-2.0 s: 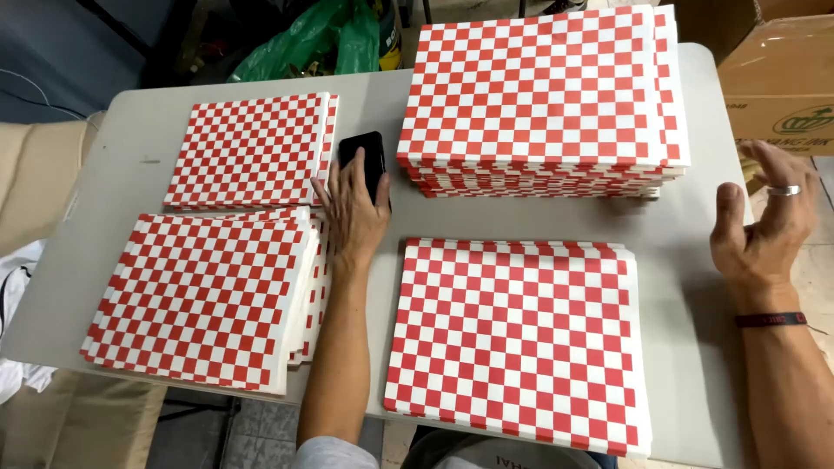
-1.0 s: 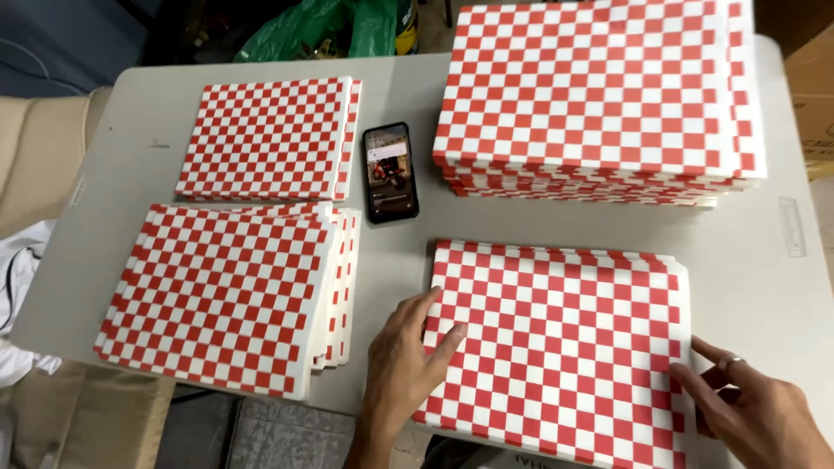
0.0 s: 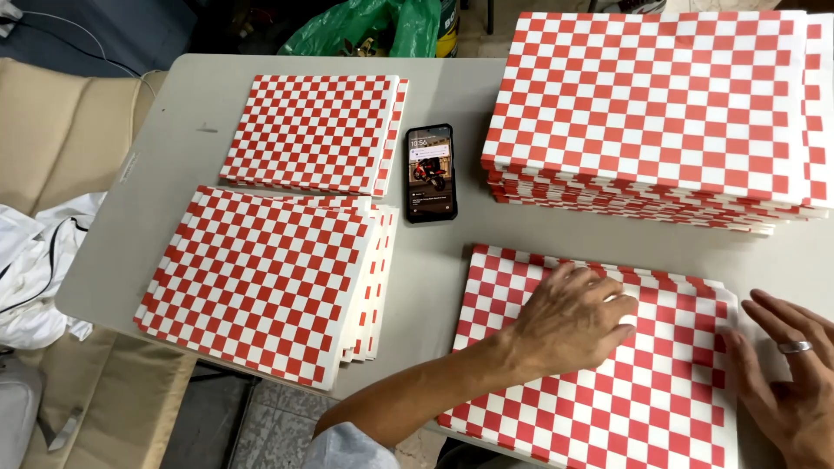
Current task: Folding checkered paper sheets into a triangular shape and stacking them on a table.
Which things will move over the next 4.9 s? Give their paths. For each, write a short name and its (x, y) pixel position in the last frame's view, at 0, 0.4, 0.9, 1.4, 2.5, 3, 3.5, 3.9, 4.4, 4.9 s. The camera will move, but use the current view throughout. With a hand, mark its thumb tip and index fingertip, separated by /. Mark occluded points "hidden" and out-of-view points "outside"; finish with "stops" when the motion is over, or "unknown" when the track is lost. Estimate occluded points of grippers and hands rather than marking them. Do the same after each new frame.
black smartphone: (430, 173) (431, 168) (430, 167) (715, 376) (810, 444) (795, 436) stops
left hand: (631, 327)/(624, 306) (456, 188)/(394, 158) (457, 184)/(388, 150) outside/(699, 334) outside/(705, 411) (681, 466)/(701, 403) (678, 467)/(695, 403) outside/(692, 406) outside/(694, 405) outside/(693, 405)
right hand: (734, 339)/(750, 302) (778, 335)/(808, 300) (785, 360)/(822, 334) (793, 404)/(654, 349) outside/(695, 378) outside/(711, 373) outside/(709, 371) outside/(721, 374) outside/(718, 372) outside/(722, 371)

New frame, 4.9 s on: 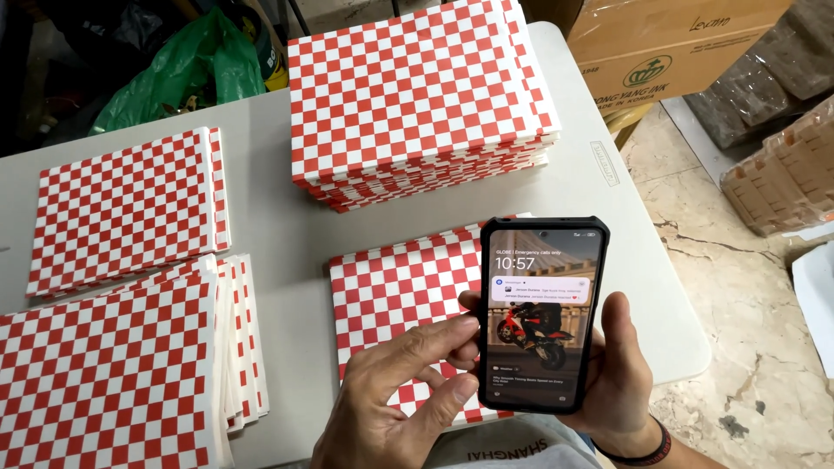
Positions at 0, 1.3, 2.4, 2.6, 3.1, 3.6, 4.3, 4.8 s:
black smartphone: (540, 315) (495, 198) (428, 71) (420, 75) (415, 83) (427, 82) (459, 94) (476, 101)
left hand: (471, 386)/(469, 322) (448, 236)/(460, 192) (377, 134)/(369, 65) (368, 144)/(359, 68) (374, 141)/(361, 78) (385, 146)/(363, 74) (406, 160)/(387, 83) (421, 169)/(405, 91)
right hand: (617, 297)/(493, 285) (553, 167)/(491, 164) (495, 105)/(460, 59) (486, 114)/(456, 58) (467, 104)/(445, 45) (570, 63)/(581, 105) (503, 94)/(491, 42) (518, 89)/(495, 65)

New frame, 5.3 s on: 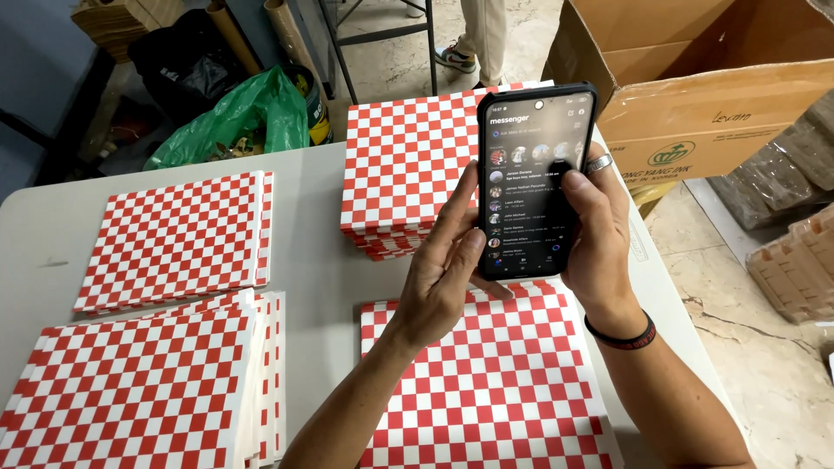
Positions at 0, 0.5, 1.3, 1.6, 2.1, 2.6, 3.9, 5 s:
black smartphone: (533, 182) (537, 184) (529, 180) (476, 153) (474, 150) (470, 148) (467, 148) (523, 173)
left hand: (477, 234)/(469, 169) (480, 236)/(472, 171) (474, 233)/(463, 166) (434, 212)/(411, 142) (430, 210)/(409, 139) (425, 209)/(404, 139) (423, 208)/(403, 138) (471, 233)/(459, 165)
right hand: (572, 173)/(553, 155) (564, 173)/(551, 156) (594, 166)/(541, 135) (541, 208)/(518, 140) (526, 233)/(512, 140) (503, 255)/(511, 136) (495, 251)/(504, 135) (545, 183)/(533, 160)

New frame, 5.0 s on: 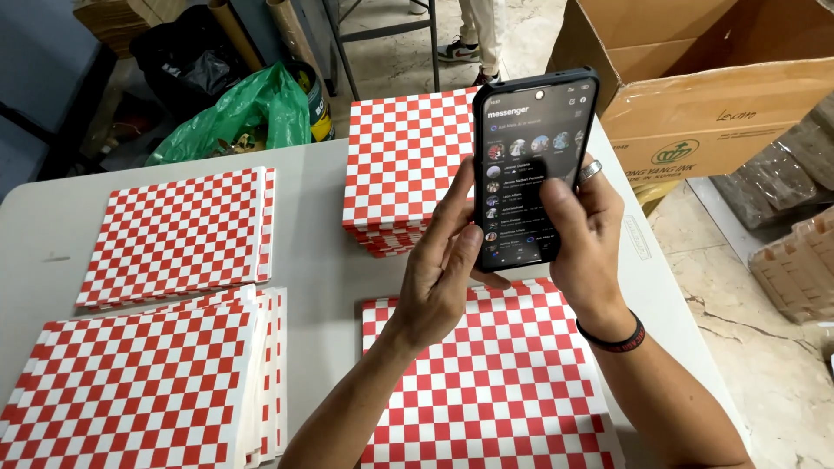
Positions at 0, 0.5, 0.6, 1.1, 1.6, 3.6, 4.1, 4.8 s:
black smartphone: (529, 172) (476, 147) (472, 143) (473, 142) (472, 143) (395, 219) (291, 229) (312, 227)
left hand: (476, 232)/(464, 163) (431, 207)/(412, 138) (428, 206)/(405, 135) (423, 208)/(403, 137) (423, 208)/(400, 137) (454, 285)/(362, 180) (326, 253)/(275, 242) (343, 248)/(291, 241)
right hand: (551, 182)/(539, 159) (539, 189)/(511, 130) (522, 212)/(508, 130) (500, 247)/(505, 130) (495, 249)/(515, 131) (462, 311)/(433, 211) unknown

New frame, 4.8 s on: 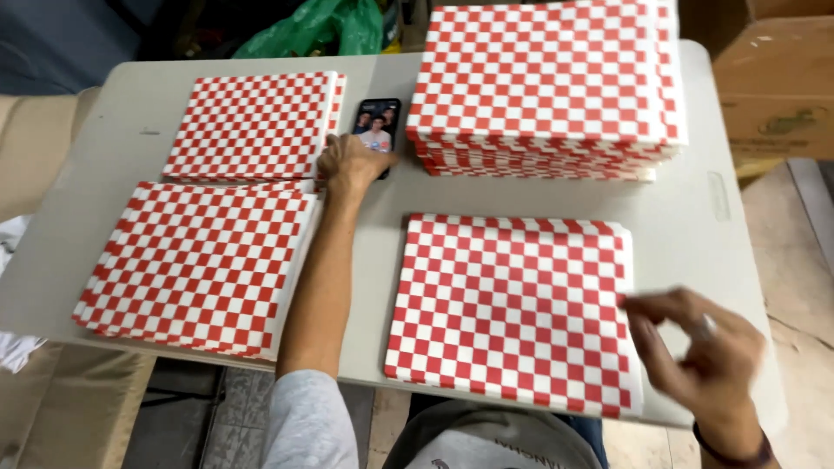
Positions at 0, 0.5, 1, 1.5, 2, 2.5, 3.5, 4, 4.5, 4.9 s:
left hand: (402, 159)/(353, 146) (416, 170)/(371, 133) (431, 305)/(404, 262) (534, 260)/(529, 214) (545, 242)/(538, 208) (591, 254)/(583, 221) (581, 241)/(569, 224) (578, 227)/(560, 252) (563, 209)/(551, 250) (577, 235)/(568, 231)
right hand: (639, 326)/(631, 310) (638, 277)/(653, 235) (611, 314)/(632, 289) (554, 414)/(567, 371) (578, 392)/(584, 355) (616, 267)/(617, 222) (656, 266)/(644, 215) (632, 270)/(614, 224) (635, 265)/(625, 219) (661, 274)/(651, 219)

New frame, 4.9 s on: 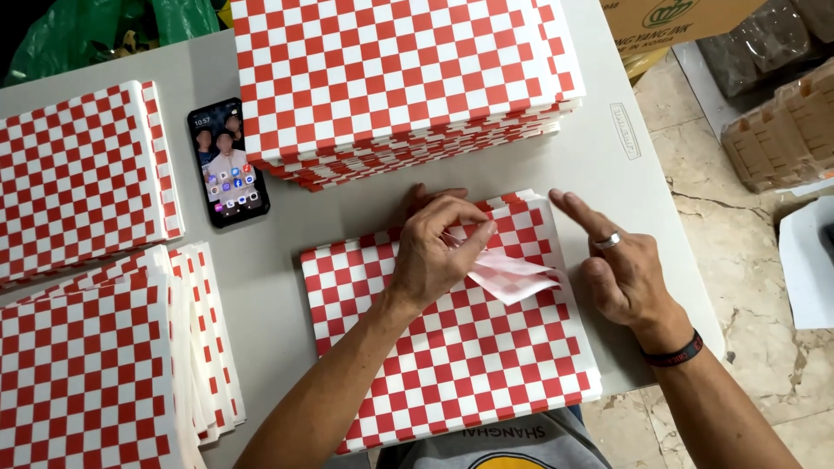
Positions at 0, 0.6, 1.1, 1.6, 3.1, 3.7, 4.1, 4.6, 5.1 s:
left hand: (493, 227)/(483, 224) (490, 236)/(486, 233) (473, 215)/(463, 256) (491, 238)/(483, 202) (472, 244)/(474, 246) (491, 234)/(467, 244) (490, 238)/(485, 204) (483, 234)/(479, 244) (488, 238)/(472, 238)
right hand: (590, 263)/(566, 196) (601, 251)/(582, 186) (562, 255)/(544, 201) (597, 255)/(576, 189) (593, 250)/(564, 193) (557, 258)/(535, 203) (597, 254)/(576, 188) (588, 247)/(563, 190) (560, 255)/(535, 201)

